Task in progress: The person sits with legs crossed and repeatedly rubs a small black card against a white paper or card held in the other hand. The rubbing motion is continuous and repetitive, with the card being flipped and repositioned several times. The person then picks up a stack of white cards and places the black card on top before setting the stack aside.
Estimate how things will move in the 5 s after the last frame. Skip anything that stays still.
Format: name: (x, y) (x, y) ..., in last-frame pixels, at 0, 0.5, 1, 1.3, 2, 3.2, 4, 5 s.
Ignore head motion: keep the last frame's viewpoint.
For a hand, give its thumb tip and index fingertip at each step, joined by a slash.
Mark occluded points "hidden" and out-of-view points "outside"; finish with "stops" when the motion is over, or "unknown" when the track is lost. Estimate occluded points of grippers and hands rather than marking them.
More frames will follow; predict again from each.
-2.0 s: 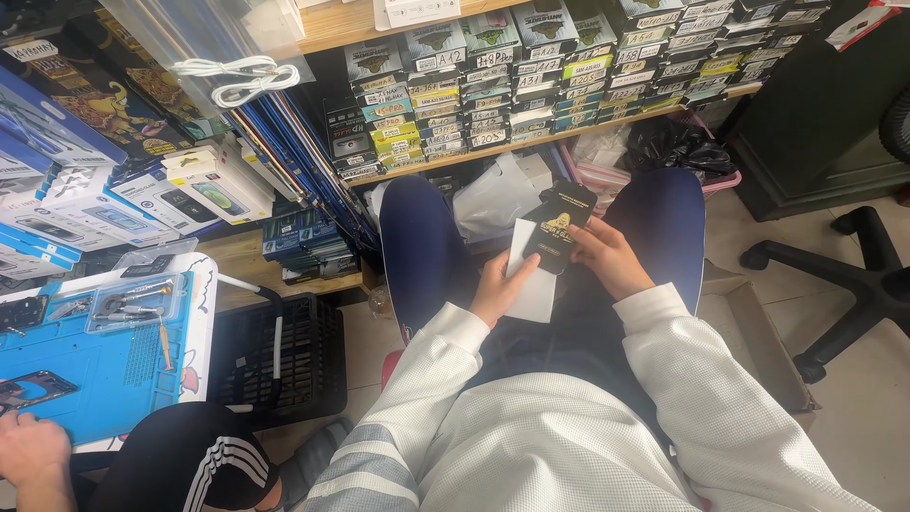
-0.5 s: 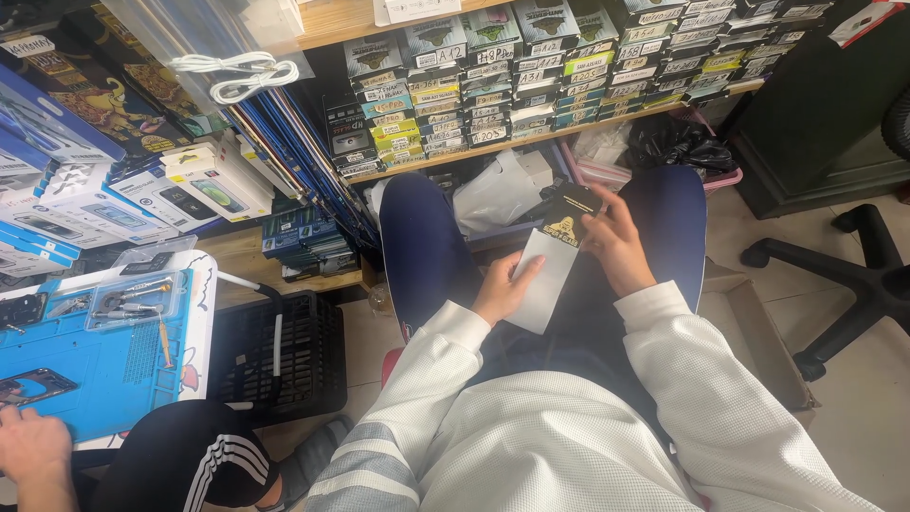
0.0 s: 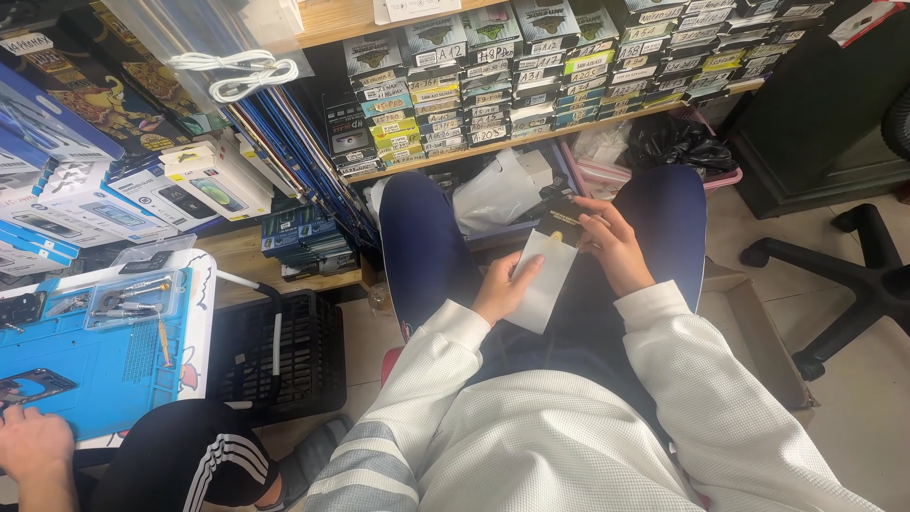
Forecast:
white paper sleeve: (539, 282) (538, 281) (565, 251) (760, 188) (753, 372) hidden hidden hidden
stack of white sleeves: hidden hidden hidden hidden (732, 390) (730, 369) (760, 371) (488, 260)
left hand: (546, 256)/(544, 271) (543, 254)/(540, 274) (528, 245)/(538, 251) (531, 253)/(546, 261) (552, 278)/(555, 280) (541, 289)/(546, 285) (547, 283)/(550, 279) (461, 203)/(452, 188)
right hand: (586, 218)/(575, 200) (570, 225)/(554, 227) (592, 218)/(597, 197) (817, 210)/(864, 187) (775, 407)/(804, 400) (741, 387)/(762, 383) (764, 374)/(779, 387) (555, 259)/(523, 273)

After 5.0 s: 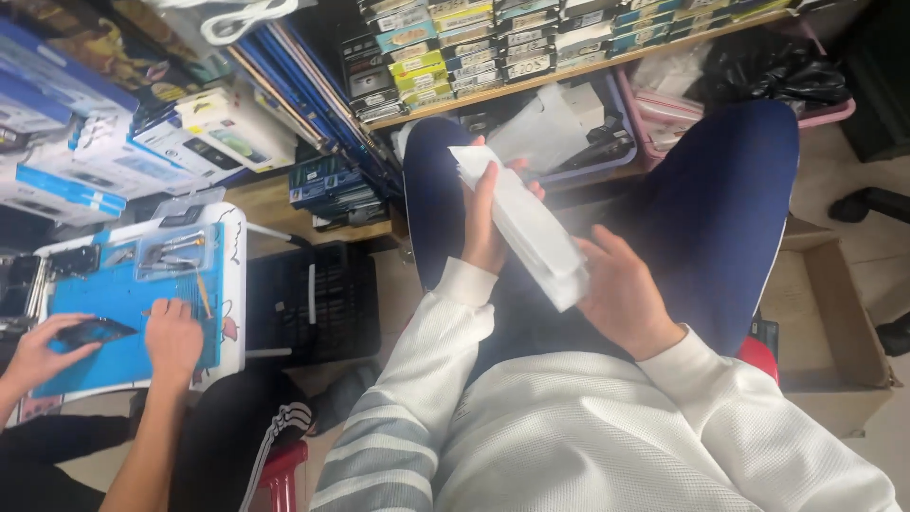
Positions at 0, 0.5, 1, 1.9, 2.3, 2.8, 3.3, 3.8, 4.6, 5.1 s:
stack of white sleeves: (523, 225) (584, 239) (580, 330) (597, 289) (578, 277) (494, 213) (456, 203) (469, 200) (527, 192) hidden
black and teal screen protector box: (759, 331) (759, 331) (759, 331) (749, 326) (774, 309) (613, 196) (544, 252) (551, 261) (558, 230) (561, 226)
left hand: (493, 163)/(485, 141) (494, 177)/(546, 164) (568, 269)/(604, 275) (648, 243)/(624, 239) (607, 238)/(602, 217) (478, 181)/(458, 143) (435, 170)/(410, 148) (466, 175)/(428, 151) (510, 195)/(533, 168) (522, 205)/(540, 176)
right hand: (600, 228)/(562, 243) (624, 228)/(620, 219) (647, 261)/(645, 231) (727, 347)/(727, 328) (753, 337)/(803, 310) (608, 247)/(639, 161) (541, 288)/(555, 223) (543, 281)/(552, 224) (554, 258)/(588, 188) (549, 260)/(589, 183)

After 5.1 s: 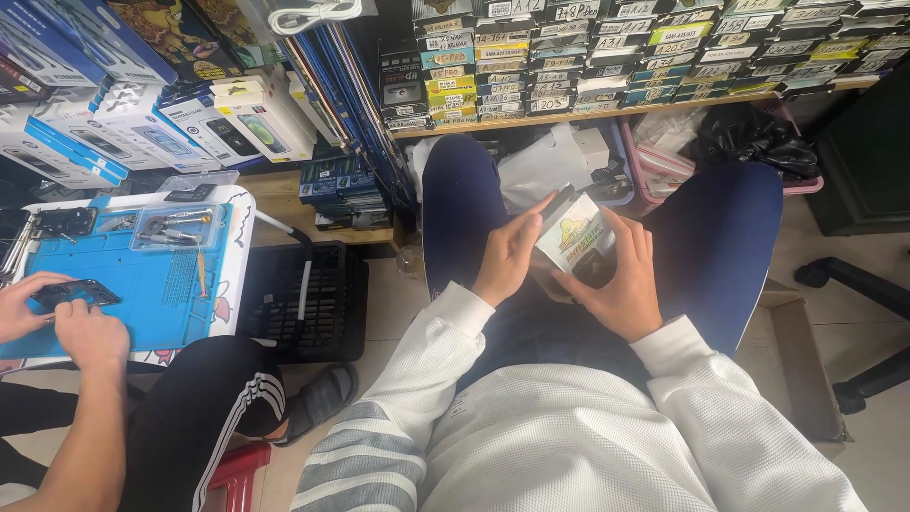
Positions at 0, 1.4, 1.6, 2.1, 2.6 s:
black and teal screen protector box: (577, 240) (555, 239) (454, 165) (386, 113) (394, 103)
left hand: (539, 221)/(557, 198) (545, 230)/(519, 241) (426, 170)/(426, 181) (381, 132)/(351, 141) (384, 112)/(393, 117)
right hand: (556, 276)/(600, 209) (546, 273)/(566, 221) (574, 256)/(599, 212) (573, 258)/(579, 239) (570, 258)/(572, 241)

